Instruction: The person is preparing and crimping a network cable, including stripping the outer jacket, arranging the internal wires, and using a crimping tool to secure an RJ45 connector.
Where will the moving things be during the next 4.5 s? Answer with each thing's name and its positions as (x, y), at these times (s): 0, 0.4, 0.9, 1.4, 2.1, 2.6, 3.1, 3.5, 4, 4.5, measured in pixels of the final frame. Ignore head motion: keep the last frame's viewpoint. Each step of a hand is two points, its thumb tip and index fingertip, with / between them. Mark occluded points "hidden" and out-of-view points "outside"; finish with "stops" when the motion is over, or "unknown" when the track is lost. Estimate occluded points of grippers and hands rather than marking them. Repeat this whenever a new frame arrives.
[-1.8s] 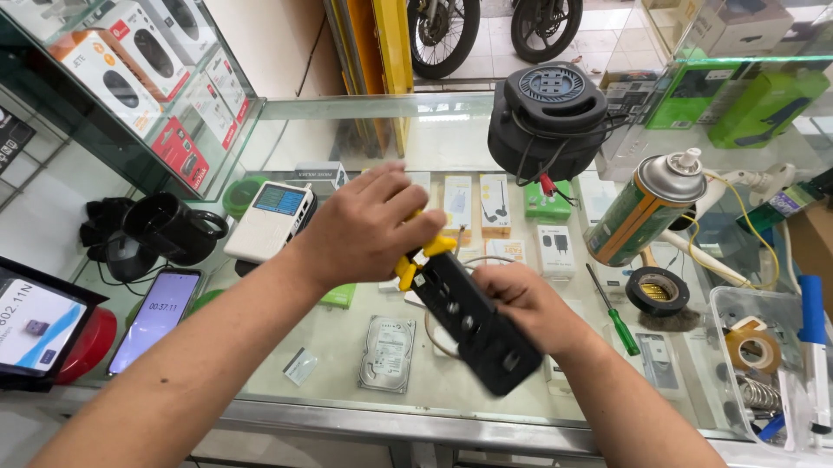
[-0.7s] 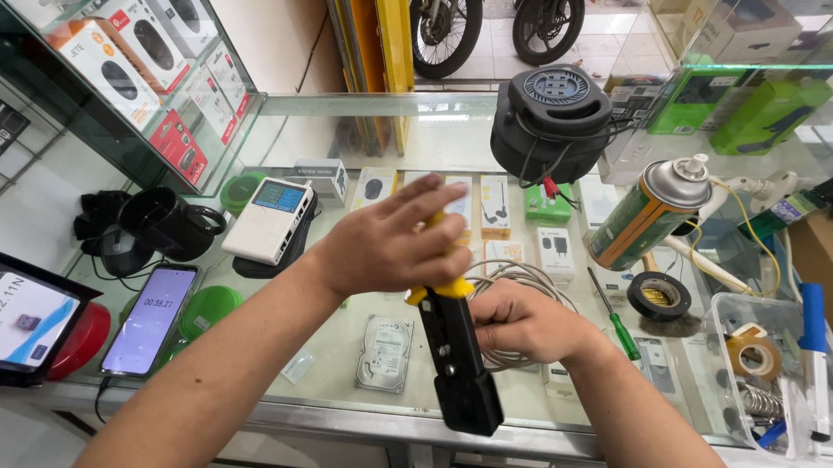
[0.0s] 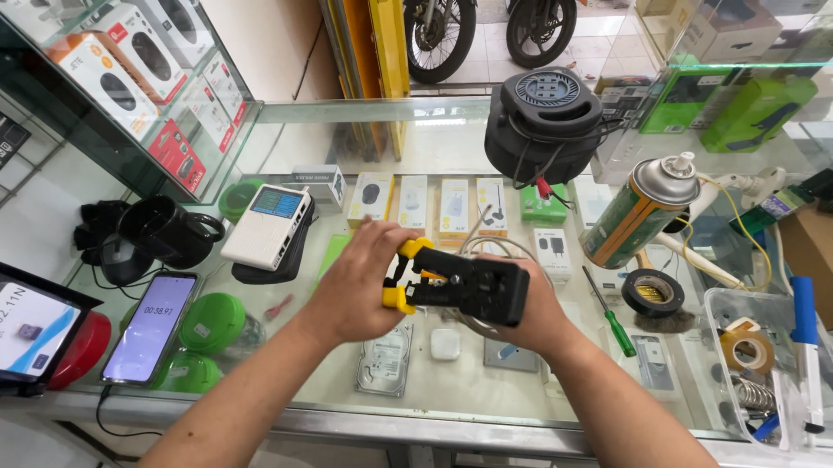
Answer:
black and yellow crimping tool: (442, 281) (452, 253) (386, 216) (359, 240) (367, 246) (360, 234) stops
coiled grey network cable: (501, 252) (514, 263) (546, 287) (537, 282) (541, 278) (542, 273) (544, 258) (544, 255) (549, 260) (549, 266)
left hand: (394, 301)/(421, 237) (414, 313)/(440, 247) (385, 234)/(386, 225) (348, 251)/(358, 233) (357, 265)/(355, 244) (378, 254)/(390, 241) (454, 277)/(457, 266) (436, 251)/(438, 258) (452, 259)/(466, 242) (449, 278)/(438, 281)
right hand: (453, 291)/(466, 300) (477, 258)/(478, 269) (488, 242)/(477, 240) (485, 242)/(474, 242) (482, 245)/(472, 247) (477, 252)/(471, 253) (470, 270)/(461, 268) (465, 268)/(468, 274) (475, 257)/(464, 255) (468, 283)/(454, 280)

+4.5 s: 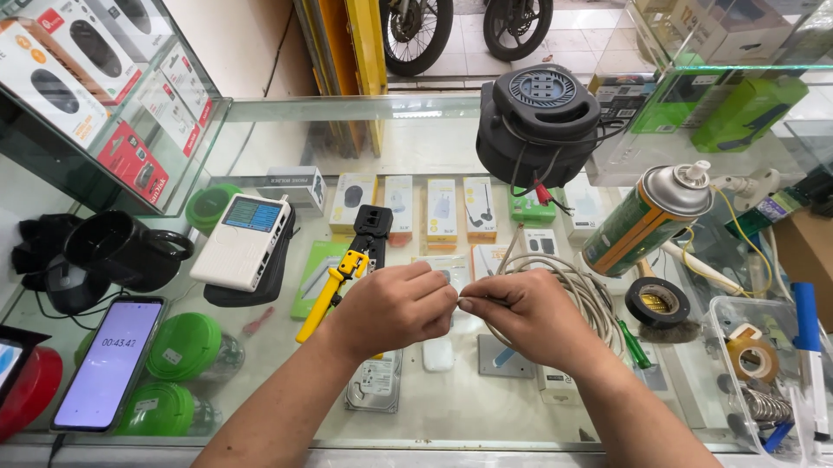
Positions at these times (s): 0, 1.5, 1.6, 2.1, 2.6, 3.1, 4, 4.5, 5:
coiled grey network cable: (560, 283) (565, 278) (565, 278) (556, 285) (557, 286) (528, 274) (488, 299) stops
left hand: (452, 299)/(440, 302) (446, 266)/(439, 298) (446, 261)/(440, 306) (428, 264)/(422, 276) (435, 261)/(446, 235) (459, 295)/(457, 297) (437, 284)/(439, 281) (452, 303)/(452, 287) (456, 292)/(451, 294)
right hand: (472, 302)/(457, 300) (473, 285)/(458, 280) (474, 284)/(460, 278) (499, 260)/(490, 256) (492, 266)/(483, 262) (488, 287)/(487, 282) (491, 307)/(486, 310) (488, 304)/(482, 297) (483, 298)/(480, 298)

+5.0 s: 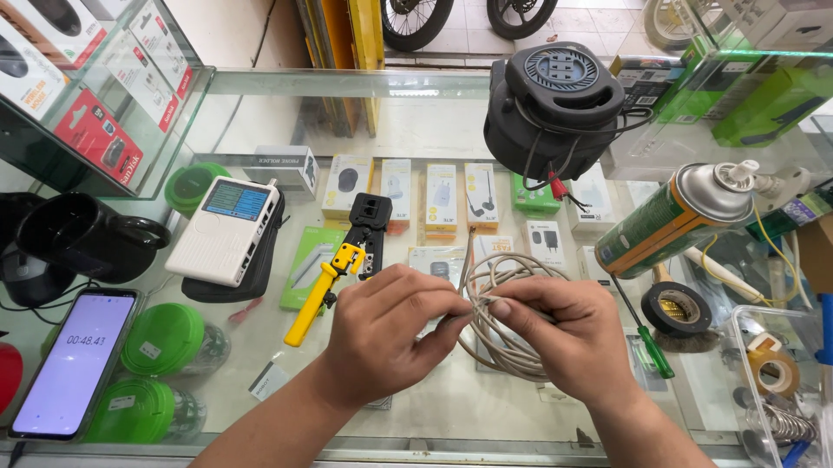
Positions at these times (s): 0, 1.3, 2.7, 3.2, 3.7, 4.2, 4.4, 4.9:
black and yellow crimping tool: (348, 259) (348, 259) (348, 259) (348, 259) (353, 257) (394, 244) (413, 246) (418, 244)
coiled grey network cable: (508, 312) (509, 311) (560, 296) (571, 296) (580, 299) (608, 307) (604, 299) (571, 284)
left hand: (468, 305)/(462, 307) (462, 295)/(446, 321) (409, 332)/(314, 280) (415, 359)/(330, 268) (342, 310)/(311, 257) (403, 372)/(437, 265) (406, 368)/(451, 265) (403, 354)/(446, 273)
right hand: (494, 306)/(490, 306) (476, 330)/(466, 332) (509, 253)/(504, 266) (504, 259)/(500, 274) (504, 263)/(500, 276) (508, 283)/(499, 284) (502, 296)/(495, 301) (495, 307)/(497, 318)

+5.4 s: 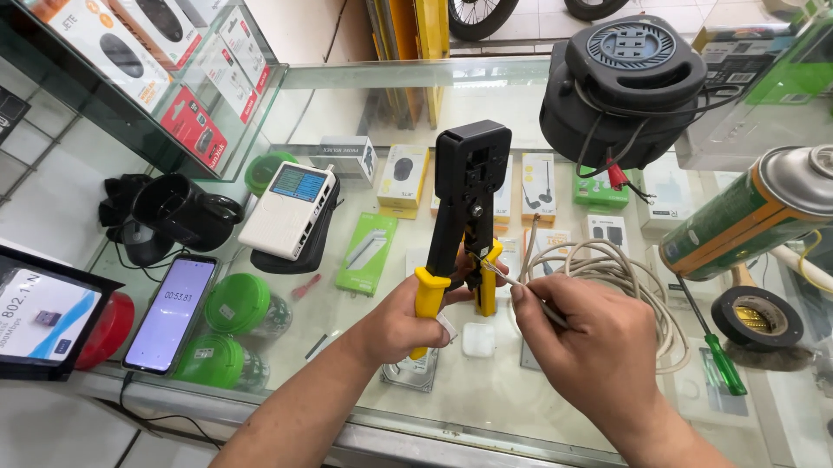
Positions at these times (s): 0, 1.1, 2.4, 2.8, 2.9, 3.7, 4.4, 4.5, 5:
black and yellow crimping tool: (459, 234) (441, 238) (454, 240) (462, 242) (467, 245) (493, 259) (485, 302) (484, 306) (489, 327)
coiled grey network cable: (599, 276) (581, 275) (563, 281) (574, 280) (580, 281) (623, 291) (529, 255) (524, 250) (508, 252)
left hand: (445, 339)/(494, 262) (410, 359)/(494, 270) (421, 348)/(492, 273) (422, 348)/(493, 278) (428, 351)/(495, 277) (455, 323)/(469, 236) (419, 285)/(447, 241) (420, 286)/(443, 243) (435, 285)/(448, 270)
right hand: (521, 289)/(533, 311) (533, 297)/(534, 311) (519, 307)/(527, 315) (516, 304)/(519, 313) (518, 302)/(523, 313) (514, 291)/(526, 314) (501, 308)/(497, 303) (504, 309)/(503, 312) (512, 321)/(502, 324)

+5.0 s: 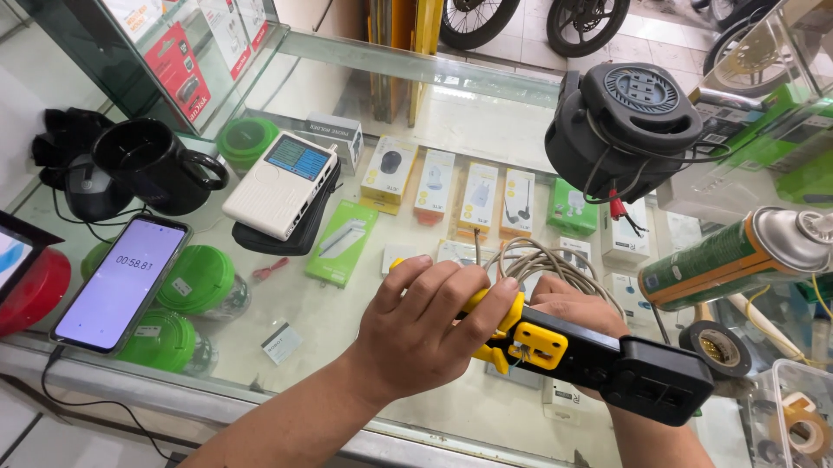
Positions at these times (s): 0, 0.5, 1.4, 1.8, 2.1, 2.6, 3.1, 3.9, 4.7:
black and yellow crimping tool: (544, 346) (534, 320) (537, 335) (533, 332) (529, 330) (525, 319) (522, 319) (450, 211) (452, 225)
coiled grey network cable: (549, 270) (543, 273) (536, 273) (536, 272) (534, 272) (534, 270) (531, 269) (526, 299) (536, 295)
left hand: (486, 296)/(509, 284) (465, 314)/(492, 266) (469, 315)/(491, 282) (465, 316)/(486, 285) (462, 312)/(482, 286) (470, 322)/(469, 290) (464, 321)/(467, 291) (430, 276)/(437, 237) (418, 306)/(444, 274)
right hand: (557, 341)/(527, 341) (540, 326)/(541, 338) (529, 335)/(532, 342) (526, 332)/(533, 344) (530, 332)/(529, 342) (546, 324)/(533, 297) (524, 300)/(512, 291) (558, 288)/(535, 306) (568, 280)/(545, 288)

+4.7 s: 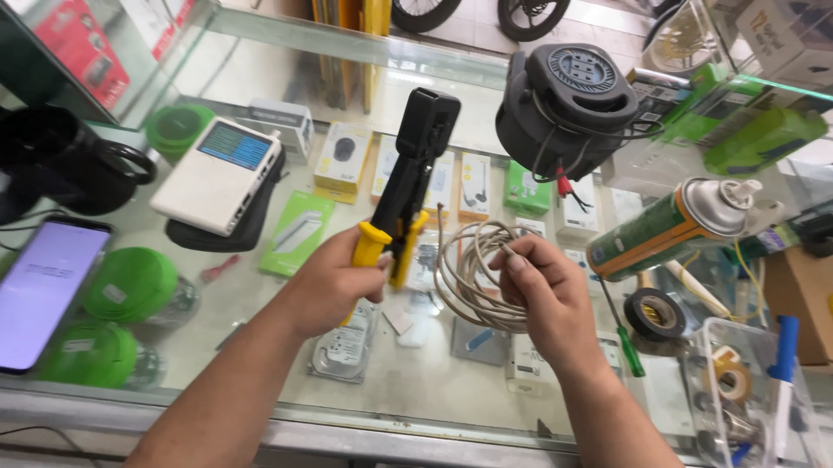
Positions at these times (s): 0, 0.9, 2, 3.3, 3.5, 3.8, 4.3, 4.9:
black and yellow crimping tool: (400, 208) (444, 237) (483, 248) (467, 262) (465, 267) (467, 267) (470, 237) (516, 318)
coiled grey network cable: (484, 273) (486, 302) (471, 308) (470, 325) (468, 326) (470, 327) (487, 321) (574, 388)
left hand: (369, 293)/(394, 259) (401, 265)/(405, 171) (412, 232)/(441, 173) (425, 230)/(446, 198) (419, 232)/(443, 205) (423, 239)/(447, 211) (434, 282)/(441, 232) (570, 231)/(559, 238)
right hand: (514, 256)/(493, 266) (545, 245)/(514, 261) (518, 242)/(498, 264) (516, 254)/(494, 272) (514, 257)/(491, 276) (512, 259)/(489, 276) (520, 251)/(505, 255) (528, 330)/(516, 351)

